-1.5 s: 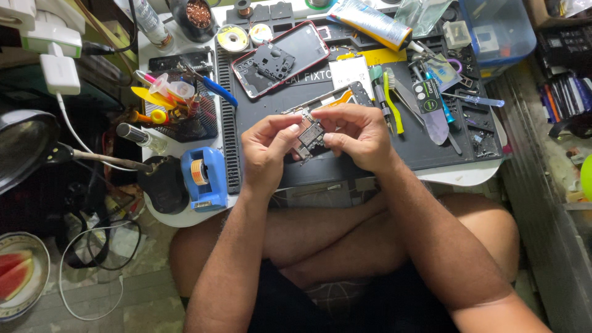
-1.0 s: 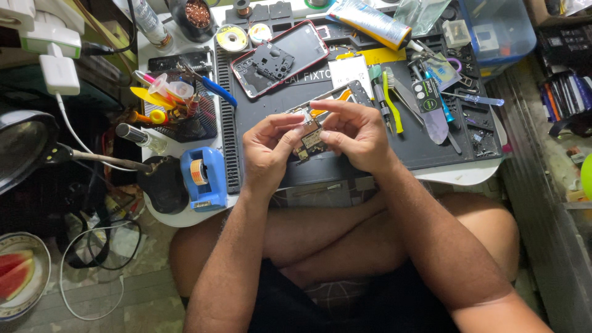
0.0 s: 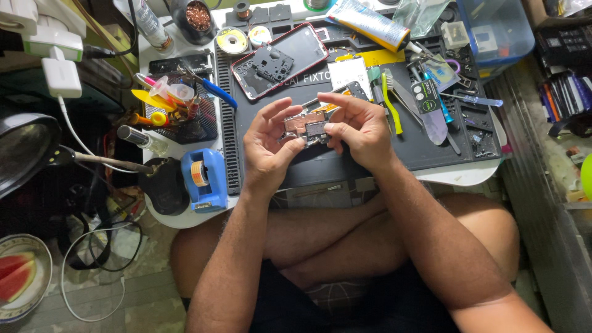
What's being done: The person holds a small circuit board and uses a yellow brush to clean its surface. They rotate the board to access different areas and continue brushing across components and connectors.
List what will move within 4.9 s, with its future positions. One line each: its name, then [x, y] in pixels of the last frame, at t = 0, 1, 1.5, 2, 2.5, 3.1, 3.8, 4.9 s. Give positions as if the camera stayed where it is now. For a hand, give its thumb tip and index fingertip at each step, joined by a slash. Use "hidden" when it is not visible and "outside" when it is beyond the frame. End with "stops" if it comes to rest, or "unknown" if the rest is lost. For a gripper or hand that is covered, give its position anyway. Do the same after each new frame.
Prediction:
small circuit board with copper shields: [308, 128] [309, 131] [305, 126] [301, 130] [296, 129] [286, 127] [289, 129] [294, 130]
left hand: [303, 140]/[287, 100] [282, 117]/[280, 110] [299, 126]/[290, 105] [320, 141]/[305, 111] [312, 138]/[298, 107] [301, 133]/[287, 106] [305, 133]/[292, 110] [310, 136]/[297, 112]
right hand: [325, 126]/[319, 99] [329, 121]/[324, 104] [326, 124]/[322, 105] [321, 118]/[321, 110] [332, 106]/[322, 106] [328, 116]/[328, 108] [322, 127]/[322, 117] [324, 129]/[320, 123]

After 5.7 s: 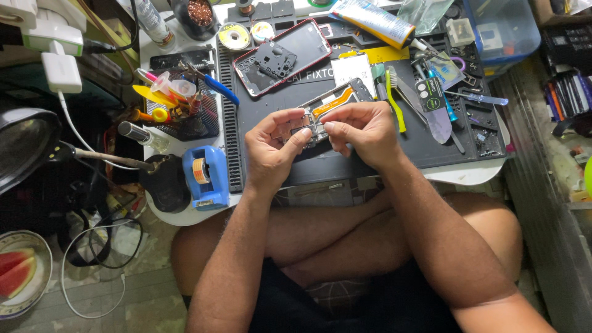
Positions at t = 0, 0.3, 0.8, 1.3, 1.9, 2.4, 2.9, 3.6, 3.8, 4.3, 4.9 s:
small circuit board with copper shields: [297, 129] [298, 129] [296, 127] [295, 126] [296, 128] [295, 122] [310, 118] [312, 122] stops
left hand: [310, 129]/[302, 110] [312, 130]/[302, 109] [309, 128]/[301, 108] [305, 125]/[296, 106] [311, 129]/[301, 108] [305, 124]/[296, 103] [307, 132]/[294, 99] [311, 136]/[294, 99] [321, 144]/[299, 96] [328, 155]/[300, 102] [326, 156]/[303, 102]
right hand: [327, 126]/[323, 120] [325, 127]/[323, 121] [324, 122]/[318, 116] [326, 124]/[323, 118] [323, 125]/[321, 120] [327, 117]/[327, 101] [308, 153]/[328, 81] [311, 152]/[319, 96] [317, 151]/[321, 95] [324, 140]/[320, 96] [322, 145]/[316, 95]

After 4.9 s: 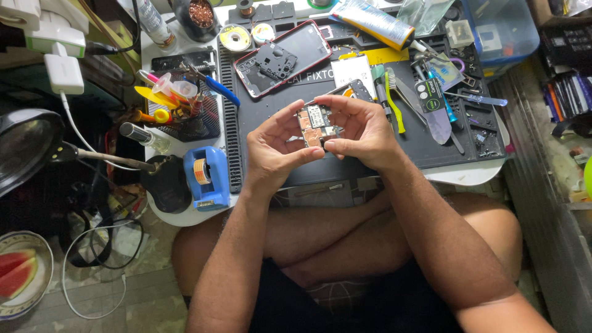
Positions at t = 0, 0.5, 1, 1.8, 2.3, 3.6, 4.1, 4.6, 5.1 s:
small circuit board with copper shields: [315, 125] [312, 123] [310, 123] [315, 112] [318, 114] [318, 115] [322, 119] [312, 114] [307, 113]
yellow brush: [392, 102] [392, 102] [392, 102] [392, 102] [392, 102] [392, 102] [392, 102] [392, 98] [387, 77]
left hand: [326, 157]/[302, 103] [316, 147]/[295, 103] [308, 142]/[291, 104] [300, 124]/[296, 113] [303, 126]/[295, 115] [306, 131]/[288, 106] [307, 136]/[286, 99] [304, 136]/[284, 101] [305, 136]/[282, 105]
right hand: [322, 146]/[315, 96] [337, 127]/[318, 101] [332, 135]/[319, 97] [336, 105]/[330, 96] [335, 105]/[327, 97] [335, 104]/[327, 94] [339, 109]/[334, 93] [381, 103]/[392, 94] [389, 79]/[389, 75]

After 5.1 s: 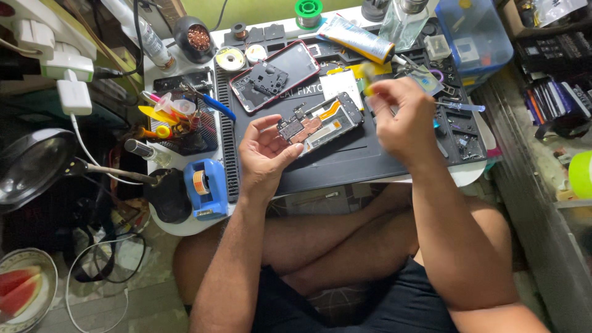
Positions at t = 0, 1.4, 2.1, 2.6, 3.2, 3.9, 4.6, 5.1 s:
small circuit board with copper shields: [299, 125] [303, 133] [301, 130] [302, 135] [302, 141] stops
yellow brush: [369, 90] [334, 141] [333, 134] [340, 127] [323, 144] [327, 136] [330, 136] [333, 131]
left hand: [298, 146]/[275, 119] [311, 150]/[286, 131] [309, 151]/[286, 130] [309, 152]/[284, 130] [319, 166]/[298, 116] [323, 166]/[299, 115] [323, 167]/[300, 115] [323, 163]/[295, 111]
right hand: [371, 92]/[372, 88] [313, 140]/[315, 136] [312, 141]/[312, 139] [322, 118]/[321, 106] [300, 142]/[303, 132] [303, 145]/[302, 139] [315, 137]/[310, 131] [312, 130]/[313, 123]

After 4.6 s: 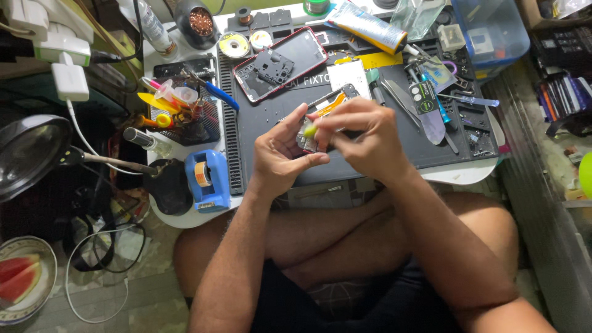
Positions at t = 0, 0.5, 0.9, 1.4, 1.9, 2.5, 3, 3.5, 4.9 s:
yellow brush: [339, 128] [342, 123] [349, 121] [368, 102] [358, 116] [362, 112] [348, 132] [351, 122] [369, 123]
left hand: [330, 160]/[307, 105] [330, 156]/[302, 100] [327, 153]/[295, 101] [327, 157]/[298, 101] [320, 152]/[300, 104] [316, 151]/[298, 104] [315, 153]/[297, 102] [311, 153]/[292, 103] [327, 167]/[306, 104]
right hand: [322, 128]/[318, 122] [320, 120]/[322, 113] [318, 126]/[320, 115] [343, 98]/[345, 92] [336, 110]/[339, 103] [340, 112]/[342, 103] [323, 143]/[325, 132] [323, 130]/[327, 126] [327, 127]/[325, 124]

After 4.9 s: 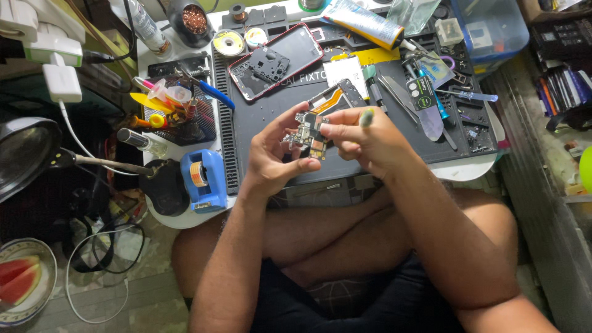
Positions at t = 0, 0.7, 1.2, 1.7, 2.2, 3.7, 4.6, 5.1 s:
small circuit board with copper shields: [308, 135] [296, 124] [298, 127] [307, 131] [311, 136] stops
yellow brush: [365, 120] [361, 115] [337, 121] [339, 120] [341, 122] [339, 123] [333, 140] [339, 119]
left hand: [323, 166]/[301, 102] [314, 151]/[291, 99] [315, 151]/[290, 102] [323, 159]/[300, 105] [325, 164]/[306, 109] stops
right hand: [322, 126]/[321, 122] [331, 127]/[331, 99] [321, 122]/[318, 110] [314, 127]/[311, 122] [323, 117]/[321, 110] [322, 119]/[320, 112] [316, 135]/[316, 132] [319, 127]/[318, 123]

